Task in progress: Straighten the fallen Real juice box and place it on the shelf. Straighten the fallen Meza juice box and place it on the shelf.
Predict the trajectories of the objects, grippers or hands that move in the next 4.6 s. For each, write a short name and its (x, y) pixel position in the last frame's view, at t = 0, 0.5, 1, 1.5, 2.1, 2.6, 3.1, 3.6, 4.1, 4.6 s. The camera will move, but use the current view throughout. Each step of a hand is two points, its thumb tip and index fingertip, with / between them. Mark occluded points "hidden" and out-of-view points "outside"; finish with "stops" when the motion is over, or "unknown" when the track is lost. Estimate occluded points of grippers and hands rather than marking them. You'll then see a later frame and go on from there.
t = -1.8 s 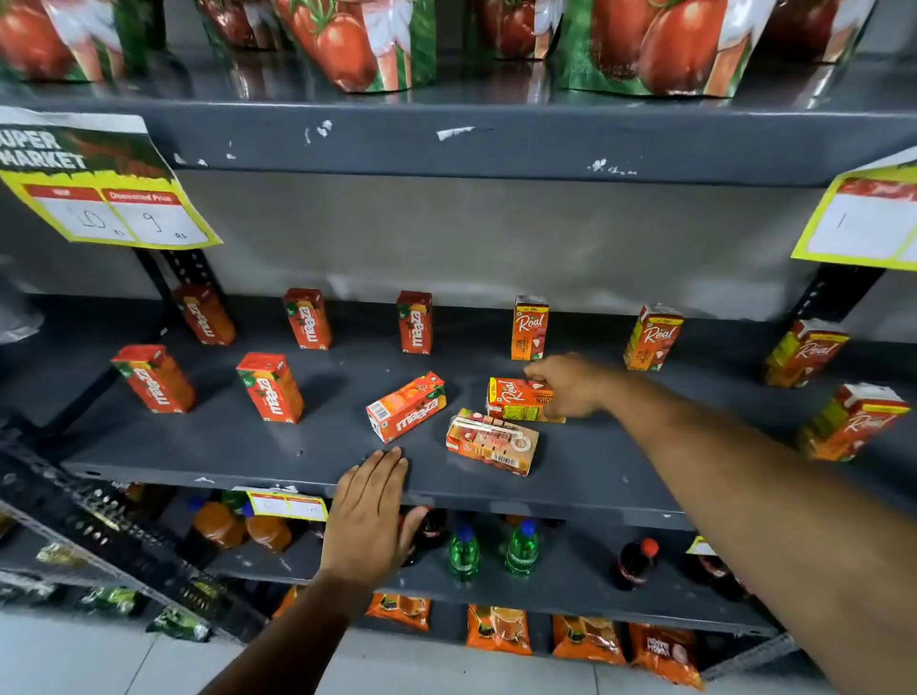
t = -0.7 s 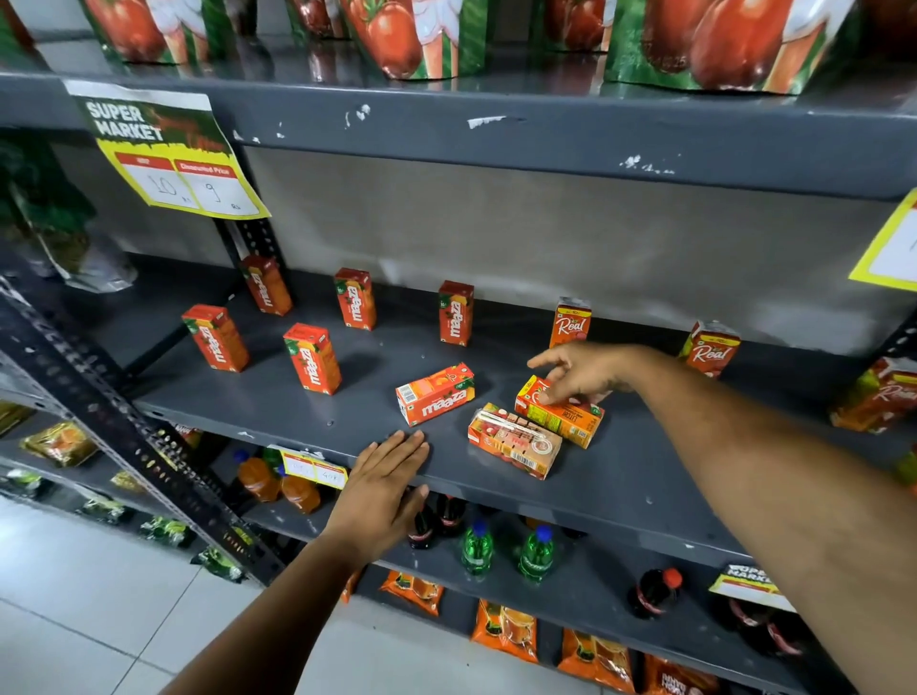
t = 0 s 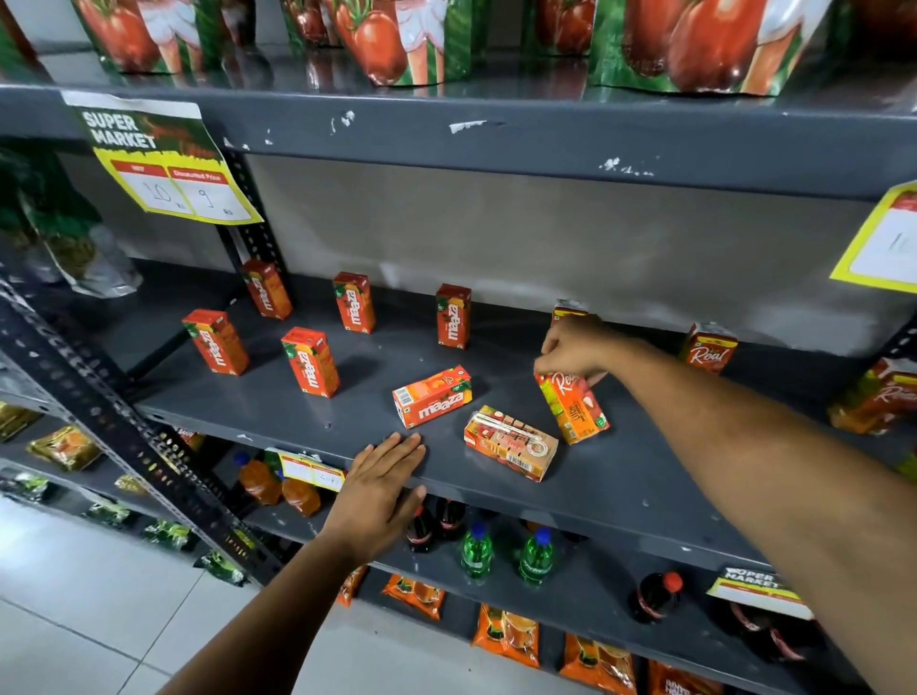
orange Real juice box: (572, 403) (592, 405) (594, 408) (706, 425) (748, 456) (741, 453) (724, 437) stops
left hand: (425, 485)/(421, 438) (425, 487)/(421, 441) (422, 479)/(420, 442) (425, 471)/(421, 449) (427, 473)/(420, 451) (426, 474)/(419, 449) (383, 459)/(364, 425) (356, 463)/(344, 425) (353, 459)/(344, 421) (348, 465)/(342, 418)
right hand: (535, 368)/(548, 368) (584, 364)/(582, 362) (594, 369)/(584, 358) (713, 398)/(704, 371) (758, 432)/(741, 401) (746, 433)/(731, 399) (620, 378)/(611, 343) (464, 387)/(448, 354) (460, 393)/(446, 363) (416, 348)/(419, 328)

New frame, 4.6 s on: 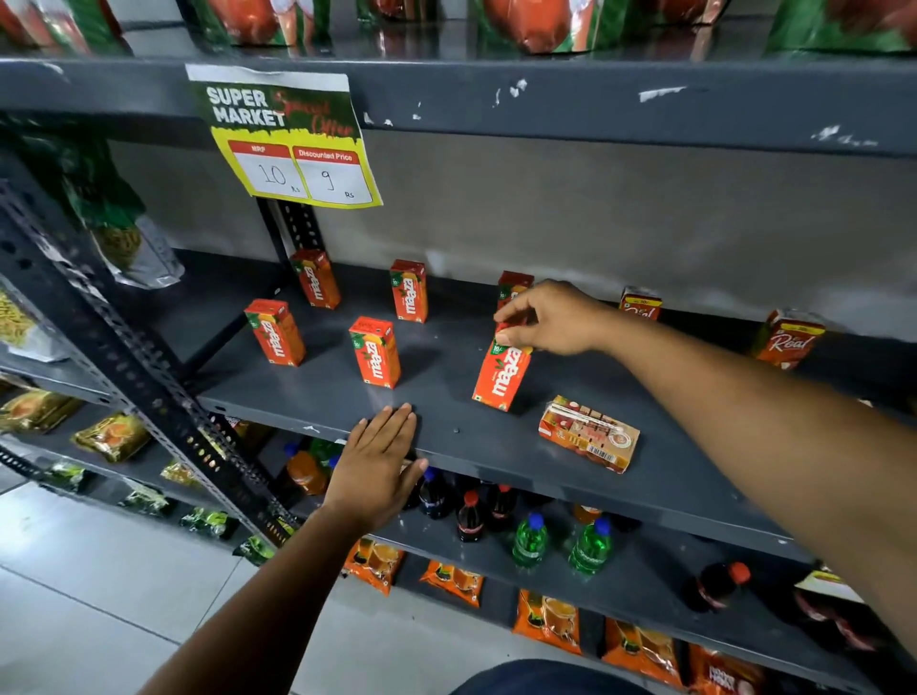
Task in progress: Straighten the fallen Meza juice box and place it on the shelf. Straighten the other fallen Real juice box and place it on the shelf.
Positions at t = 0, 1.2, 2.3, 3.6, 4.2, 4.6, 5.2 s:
orange Real juice box: (589, 433) (589, 433) (624, 386) (649, 391) (641, 399) stops
left hand: (424, 457)/(411, 409) (423, 459)/(412, 412) (428, 454)/(412, 411) (431, 456)/(412, 413) (432, 456)/(412, 413) (434, 457)/(413, 413) (550, 494)/(543, 434)
right hand: (498, 337)/(495, 317) (536, 359)/(531, 330) (630, 353)/(614, 344) (678, 365)/(659, 356) (651, 377)/(649, 364) (656, 373)/(648, 355) (736, 410)/(737, 384)

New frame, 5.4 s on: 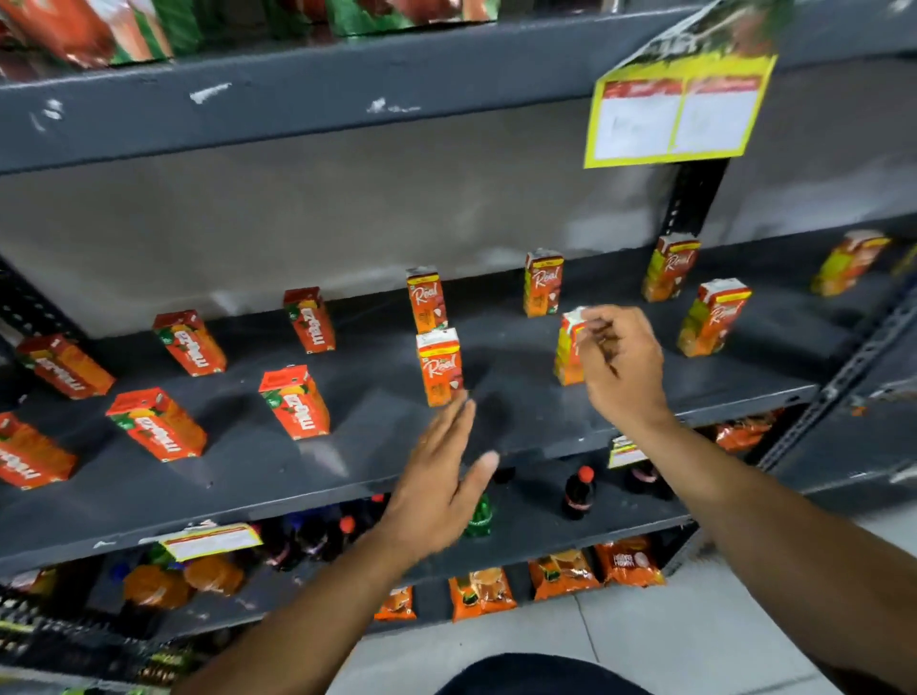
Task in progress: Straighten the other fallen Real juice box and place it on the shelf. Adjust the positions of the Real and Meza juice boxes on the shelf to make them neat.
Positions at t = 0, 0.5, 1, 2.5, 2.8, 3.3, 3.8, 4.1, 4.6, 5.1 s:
left hand: (492, 451)/(471, 396) (572, 394)/(576, 357) (575, 401)/(585, 354) (442, 450)/(416, 408) (425, 422)/(420, 385) (319, 499)/(313, 448) (274, 464)/(293, 407) (275, 462)/(293, 403) (140, 513)/(110, 471) (124, 498)/(153, 441)
right hand: (589, 331)/(581, 313) (612, 378)/(583, 363) (604, 380)/(583, 352) (573, 422)/(546, 390) (467, 409)/(455, 372) (401, 435)/(379, 394) (333, 435)/(308, 396) (332, 438)/(308, 397) (280, 475)/(251, 451) (210, 459)/(191, 426)

